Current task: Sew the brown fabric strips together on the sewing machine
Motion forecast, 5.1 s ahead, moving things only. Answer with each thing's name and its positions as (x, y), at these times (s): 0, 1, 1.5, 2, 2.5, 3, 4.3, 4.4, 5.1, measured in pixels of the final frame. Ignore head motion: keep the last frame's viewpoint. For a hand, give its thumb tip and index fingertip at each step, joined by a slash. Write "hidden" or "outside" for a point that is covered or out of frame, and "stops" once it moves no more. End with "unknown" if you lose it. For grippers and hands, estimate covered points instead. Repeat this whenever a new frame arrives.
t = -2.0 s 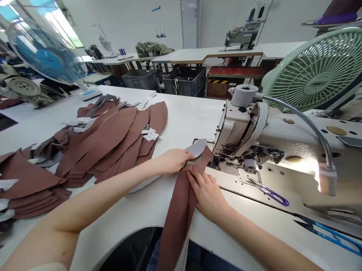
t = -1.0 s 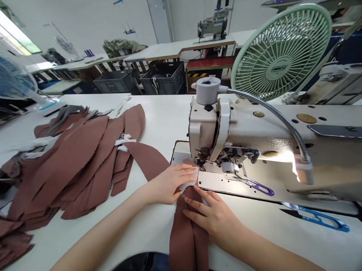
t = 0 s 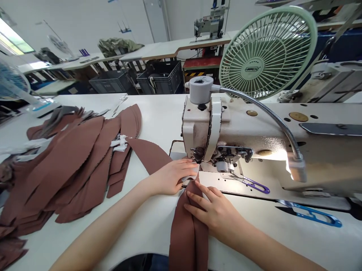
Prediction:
seamed brown fabric panel: (188, 232) (189, 231) (188, 228) (181, 226) (180, 225) (182, 228) (172, 226) (172, 226) (179, 219)
curved brown fabric piece with grey backing: (155, 158) (156, 157) (157, 157) (155, 165) (158, 171) (164, 166) (154, 185) (155, 183) (185, 162)
left hand: (180, 180)/(198, 178) (181, 179)/(198, 177) (184, 175)/(196, 175) (191, 172)/(190, 177) (191, 176)/(192, 181) (191, 177)/(191, 186) (191, 180)/(190, 187) (192, 178)/(190, 186) (191, 178)/(191, 183)
right hand: (198, 210)/(187, 205) (198, 208)/(187, 203) (195, 209)/(186, 197) (193, 199)/(186, 185) (191, 206)/(186, 190) (192, 205)/(187, 191) (191, 215)/(185, 201) (193, 210)/(187, 198) (198, 201)/(194, 200)

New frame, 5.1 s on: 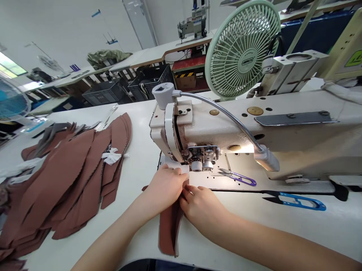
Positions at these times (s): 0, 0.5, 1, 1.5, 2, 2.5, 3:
seamed brown fabric panel: (170, 222) (174, 212) (176, 204) (177, 199) (176, 193) (184, 176) (183, 170)
curved brown fabric piece with grey backing: (173, 166) (169, 162) (166, 159) (164, 157) (161, 152) (155, 131) (156, 133)
left hand: (179, 180)/(180, 185) (176, 179)/(181, 181) (177, 176)/(181, 178) (178, 173)/(182, 176) (176, 176)/(180, 178) (177, 173)/(177, 179) (178, 170)/(179, 175)
right hand: (189, 202)/(185, 201) (188, 200)/(182, 194) (189, 196)/(180, 183) (188, 195)/(179, 183) (187, 194)/(179, 182) (185, 194)/(177, 182) (182, 196)/(174, 181)

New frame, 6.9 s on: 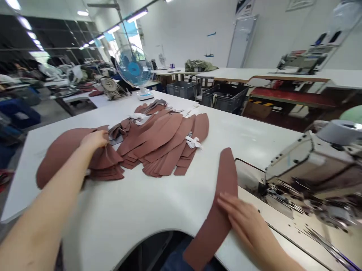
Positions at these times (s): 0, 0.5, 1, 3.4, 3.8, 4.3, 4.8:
curved brown fabric strip: (221, 207) (217, 220) (227, 224) hidden (232, 229) (228, 230) (229, 231)
curved brown fabric piece with grey backing: hidden hidden (198, 153) (108, 159) (108, 159) (108, 159) hidden
narrow grey-backed fabric strip: hidden hidden hidden (173, 105) (212, 162) (214, 190) (215, 195)
right hand: (232, 219)/(217, 202) (241, 223)/(224, 205) (236, 232)/(224, 211) unknown

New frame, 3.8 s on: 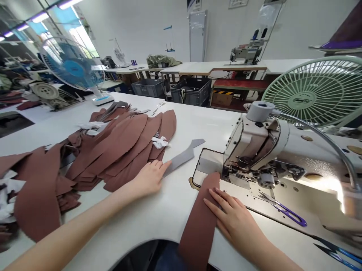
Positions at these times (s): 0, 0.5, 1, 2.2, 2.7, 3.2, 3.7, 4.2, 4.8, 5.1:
curved brown fabric strip: (203, 218) (199, 221) (199, 222) (202, 222) (202, 223) (203, 221) (198, 231) (202, 230) (201, 225) (200, 226)
narrow grey-backed fabric strip: (180, 159) (183, 186) (183, 192) (188, 186) (186, 185) (188, 186) (222, 178) (199, 220) (198, 216) (219, 202)
left hand: (156, 179)/(168, 168) (203, 187)/(201, 187) (207, 196)/(223, 186) (217, 188)/(229, 184) (219, 190)/(225, 188) (218, 184)/(217, 188) (217, 195)/(225, 191) (217, 201)/(230, 189) (219, 199)/(227, 191) (220, 199)/(226, 192)
right hand: (216, 213)/(204, 200) (213, 208)/(206, 198) (216, 215)/(209, 204) (221, 208)/(215, 197) (217, 215)/(213, 199) (221, 216)/(212, 200) (213, 215)/(210, 200) (208, 217)/(207, 204) stops

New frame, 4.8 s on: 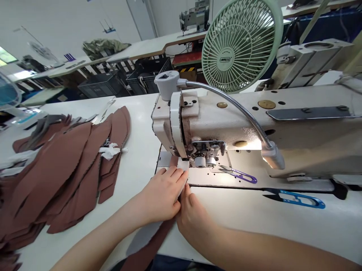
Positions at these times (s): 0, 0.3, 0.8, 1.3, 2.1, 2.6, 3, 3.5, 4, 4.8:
curved brown fabric strip: (163, 230) (163, 230) (159, 232) (174, 165) (174, 160) (175, 160) (175, 158) (177, 159) (182, 174) (164, 128)
narrow grey-backed fabric strip: (153, 226) (176, 198) (182, 171) (183, 168) (184, 164) (184, 164) (184, 163) (149, 111) (149, 109) (163, 115)
left hand: (176, 195)/(186, 181) (176, 195)/(185, 183) (174, 197)/(188, 182) (175, 191)/(187, 181) (177, 177)/(181, 178) (177, 178)/(180, 179) (178, 175)/(181, 175) (178, 171)/(180, 174) (181, 169)/(184, 172) (180, 160)/(184, 166)
right hand: (178, 212)/(175, 198) (178, 213)/(175, 199) (176, 210)/(175, 197) (176, 209)/(173, 201) (176, 205)/(170, 192) (179, 204)/(174, 190) (182, 200)/(177, 186) (183, 198)/(177, 185) (179, 199)/(173, 186) (176, 186)/(176, 170)

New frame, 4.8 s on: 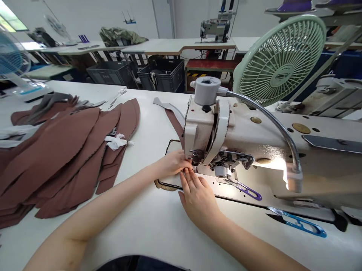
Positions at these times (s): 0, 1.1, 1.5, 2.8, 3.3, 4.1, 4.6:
curved brown fabric strip: (176, 128) (175, 123) (165, 139) (135, 235) (149, 229) (165, 237) (163, 239)
narrow grey-backed fabric strip: (179, 116) (181, 118) (173, 138) (155, 228) (166, 225) (186, 245) (185, 246)
curved brown fabric piece with grey backing: hidden hidden hidden (8, 197) (124, 200) (147, 162) (148, 158)
left hand: (187, 163)/(189, 170) (189, 137)/(188, 138) (178, 159)/(177, 146) outside (155, 175)/(167, 166) (172, 190)/(187, 185) (170, 186)/(189, 181)
right hand: (180, 189)/(181, 173) (181, 189)/(177, 174) (184, 198)/(168, 186) (166, 190)/(149, 181) (173, 193)/(163, 178) (185, 223)/(169, 209) (184, 222)/(171, 209)

